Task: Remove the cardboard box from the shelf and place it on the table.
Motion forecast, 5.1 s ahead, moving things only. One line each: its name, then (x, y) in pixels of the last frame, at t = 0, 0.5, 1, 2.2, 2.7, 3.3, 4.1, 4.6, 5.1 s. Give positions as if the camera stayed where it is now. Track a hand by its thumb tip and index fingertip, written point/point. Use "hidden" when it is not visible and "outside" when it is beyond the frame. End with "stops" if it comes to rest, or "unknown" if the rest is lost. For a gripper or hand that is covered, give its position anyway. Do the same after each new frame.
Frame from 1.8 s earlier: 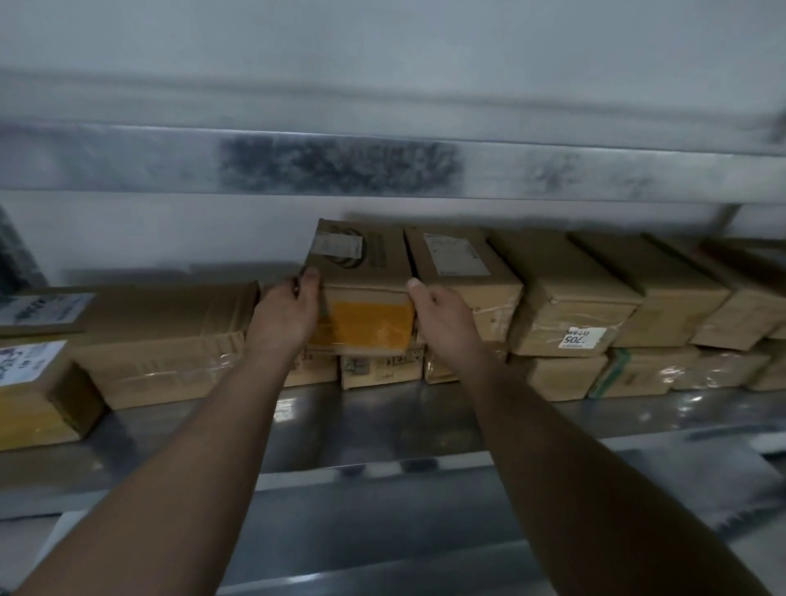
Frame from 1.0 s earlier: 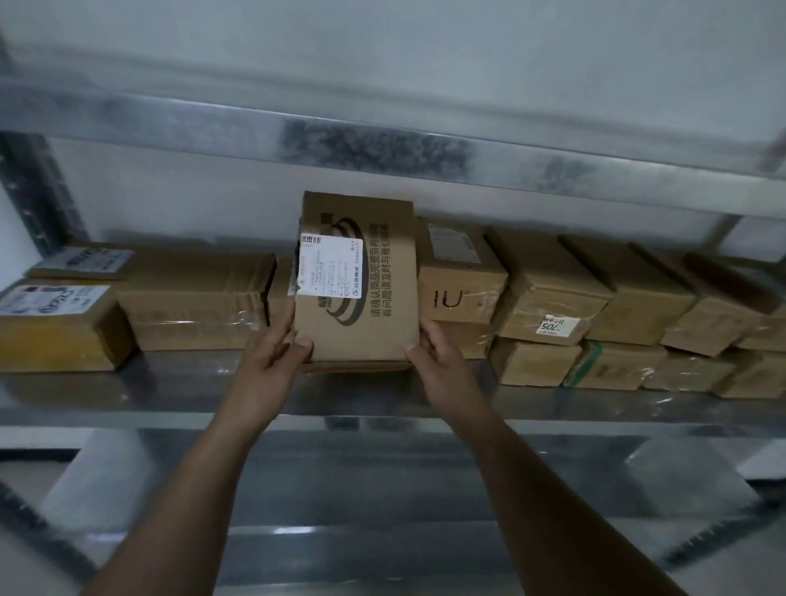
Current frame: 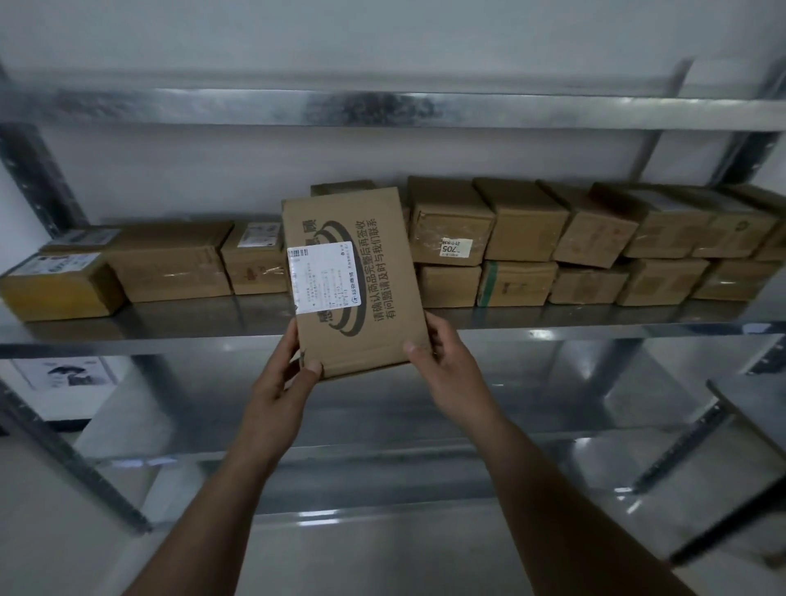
cardboard box with orange tape and swirl logo: (354, 283) (533, 313) outside outside outside hidden outside outside outside
left hand: (316, 357)/(300, 309) (485, 386)/(480, 332) (709, 440)/(719, 384) outside outside unknown
right hand: (404, 340)/(417, 307) (588, 402)/(604, 355) outside outside unknown

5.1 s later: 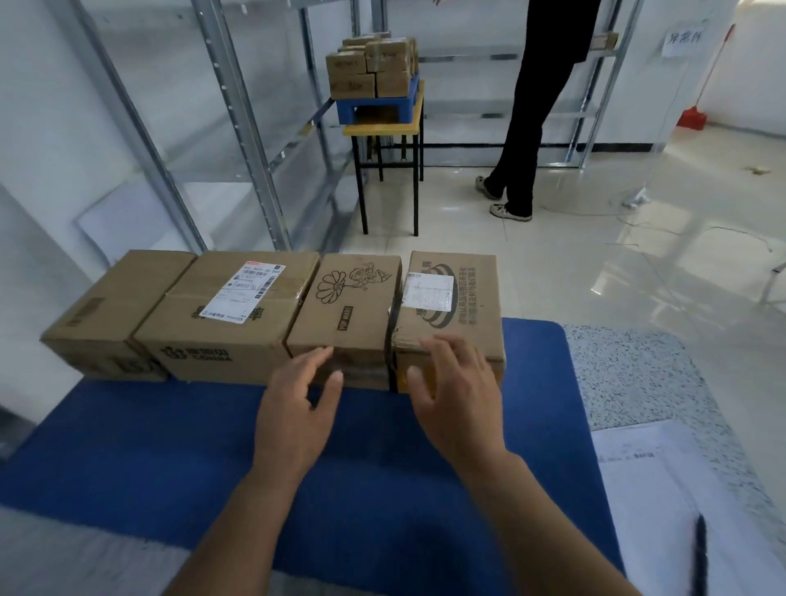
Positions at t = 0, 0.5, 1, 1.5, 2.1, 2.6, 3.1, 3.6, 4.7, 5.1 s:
left hand: (338, 372)/(333, 344) (206, 536)/(203, 500) outside unknown
right hand: (414, 364)/(421, 342) (272, 489)/(278, 469) outside unknown

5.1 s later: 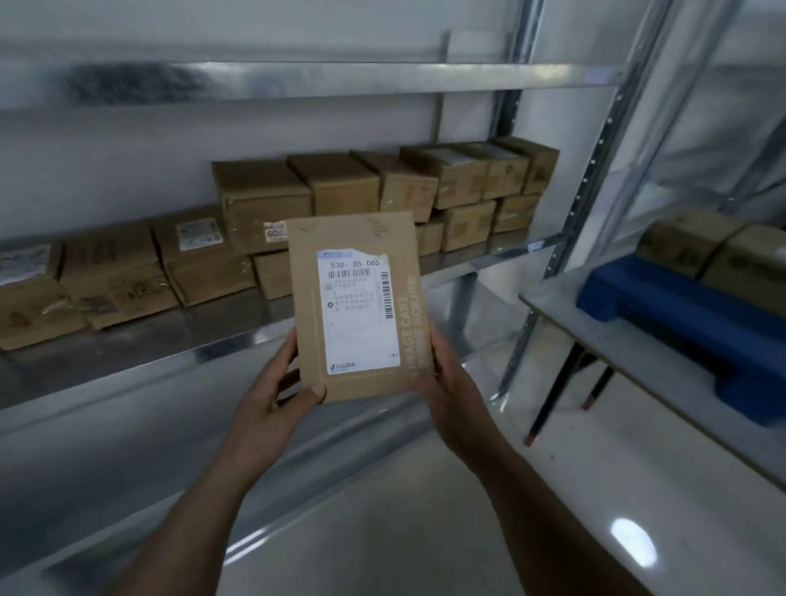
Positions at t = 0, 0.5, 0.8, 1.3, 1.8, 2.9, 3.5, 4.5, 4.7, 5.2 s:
cardboard box marked IU with white shipping label: (360, 306) (638, 346) outside outside outside outside outside outside stops
left hand: (320, 382)/(298, 322) (591, 407)/(582, 344) (732, 406)/(745, 352) outside outside outside outside outside outside outside
right hand: (410, 356)/(400, 322) (686, 431)/(722, 381) outside outside outside outside outside outside outside outside

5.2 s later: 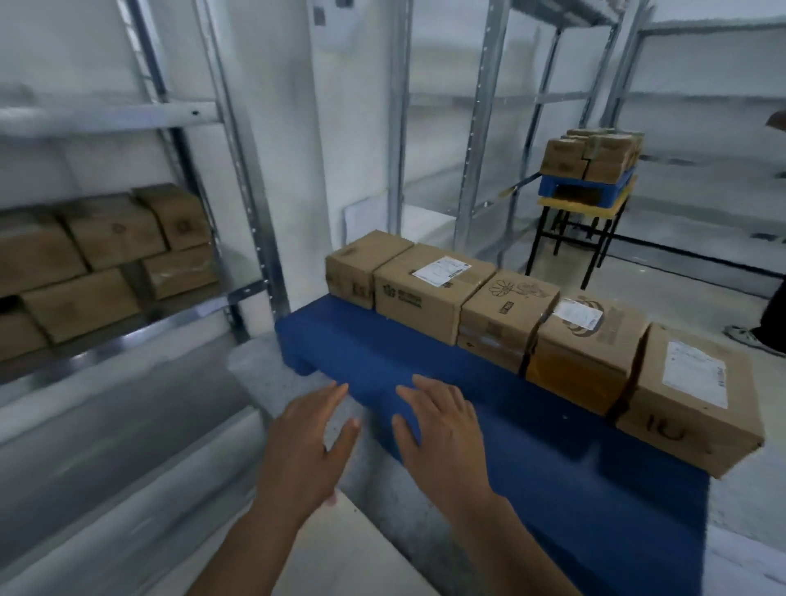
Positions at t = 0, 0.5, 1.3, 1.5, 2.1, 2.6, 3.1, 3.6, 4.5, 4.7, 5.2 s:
cardboard box with small 705 sticker: hidden outside outside outside outside outside outside outside (158, 325) (239, 319) (327, 322)
left hand: (358, 417)/(345, 388) outside outside outside outside outside outside outside (19, 383)/(1, 320) (114, 349)/(129, 306) (244, 295)/(262, 285)
right hand: (398, 414)/(398, 400) (14, 558)/(54, 504) outside outside outside outside outside outside (59, 390)/(111, 330) (160, 370)/(212, 325) (265, 313)/(294, 301)

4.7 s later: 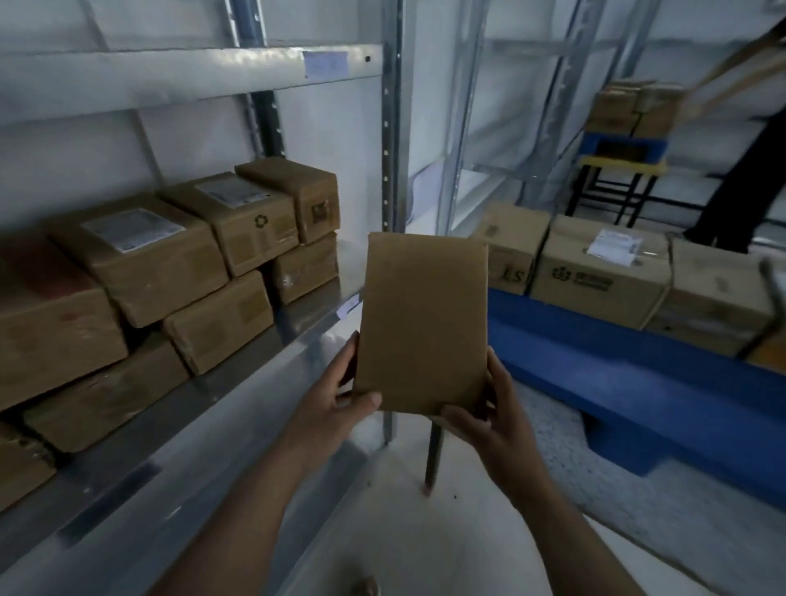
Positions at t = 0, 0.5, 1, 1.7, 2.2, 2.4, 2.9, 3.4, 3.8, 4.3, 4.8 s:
cardboard box with small 705 sticker: (424, 323) (477, 306) (489, 308) (484, 303) (476, 289) stops
left hand: (385, 389)/(365, 327) (443, 295)/(438, 279) (437, 324)/(447, 301) (433, 315)/(442, 303) (412, 351)/(406, 322) (411, 369)/(398, 337) (296, 444)/(250, 396) (10, 538)/outside outside outside outside
right hand: (442, 410)/(480, 343) (480, 316)/(504, 298) (486, 339)/(515, 301) (486, 336)/(496, 319) (482, 360)/(490, 345) (468, 368)/(469, 357) (331, 420)/(341, 378) (106, 481)/(142, 426) outside outside outside

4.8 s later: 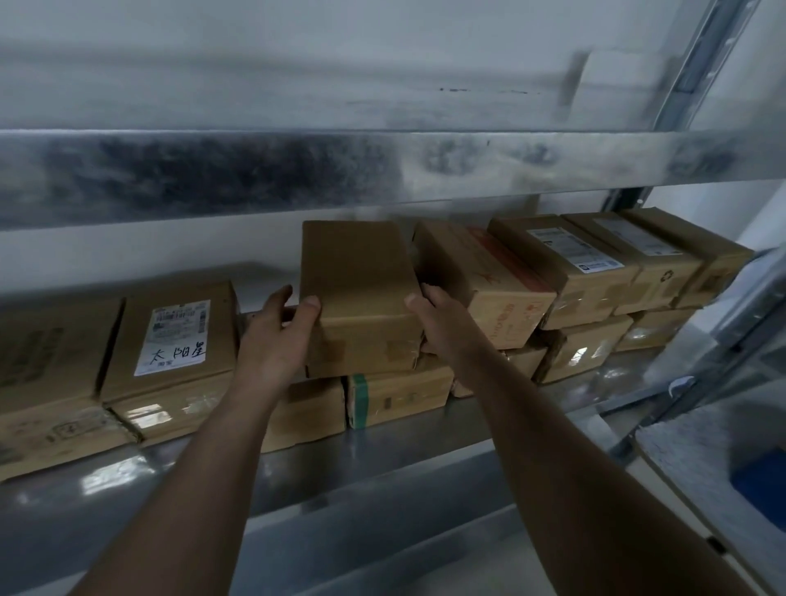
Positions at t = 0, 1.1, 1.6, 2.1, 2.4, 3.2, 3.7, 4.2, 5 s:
plain cardboard box: (361, 296) (674, 393) outside outside outside outside outside outside outside
left hand: (312, 290)/(290, 278) (633, 525)/(638, 446) outside outside outside outside outside outside outside
right hand: (405, 295)/(400, 295) (785, 540)/(778, 429) outside outside outside outside outside outside outside

